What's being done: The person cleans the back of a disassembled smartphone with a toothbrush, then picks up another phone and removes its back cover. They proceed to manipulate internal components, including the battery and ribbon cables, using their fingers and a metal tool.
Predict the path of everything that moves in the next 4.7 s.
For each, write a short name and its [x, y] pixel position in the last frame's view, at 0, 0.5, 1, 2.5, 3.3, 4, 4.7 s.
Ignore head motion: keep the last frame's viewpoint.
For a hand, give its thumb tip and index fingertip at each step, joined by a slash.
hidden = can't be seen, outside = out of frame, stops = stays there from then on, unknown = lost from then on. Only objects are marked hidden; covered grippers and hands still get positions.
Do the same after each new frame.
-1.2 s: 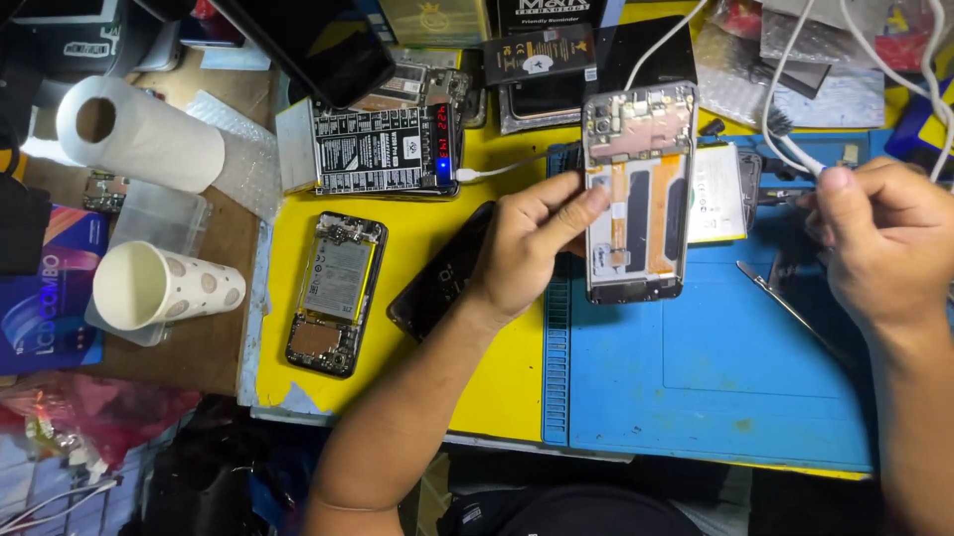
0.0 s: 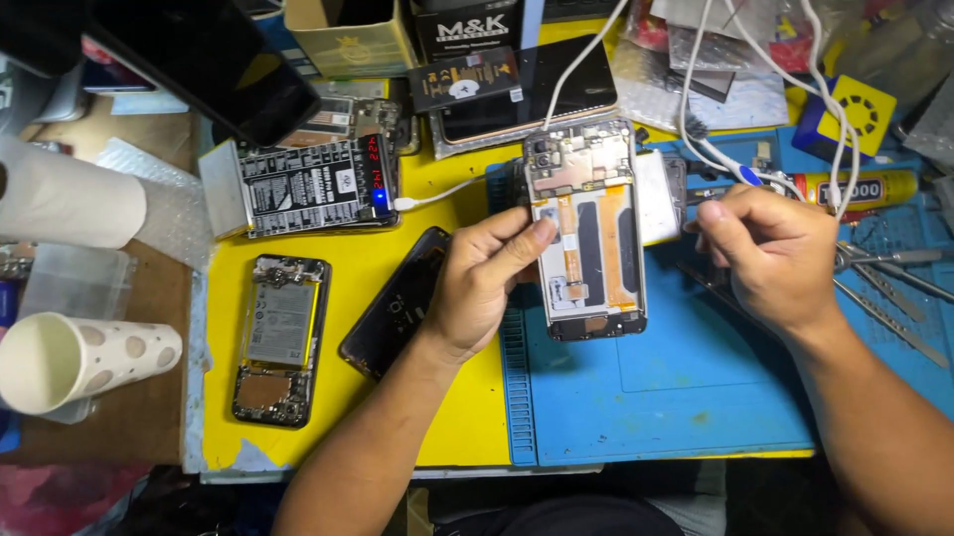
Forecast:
disassembled phone with orange ribbon cables: [586, 231] [620, 235] [591, 354] stops
silver precision screwdriver: [903, 258] [903, 258] [903, 258] hidden [890, 253] [720, 286] [673, 296]
left hand: [548, 229]/[571, 227] [567, 251]/[589, 246] [587, 333]/[591, 303] [585, 334]/[594, 321] [593, 321]/[595, 320] [587, 324]/[607, 309] [587, 317]/[607, 312]
right hand: [705, 204]/[713, 250] [667, 270]/[651, 233] [620, 343]/[580, 320] [839, 168]/[850, 188] [841, 259]/[894, 227] [698, 301]/[744, 248] [697, 309]/[671, 291]

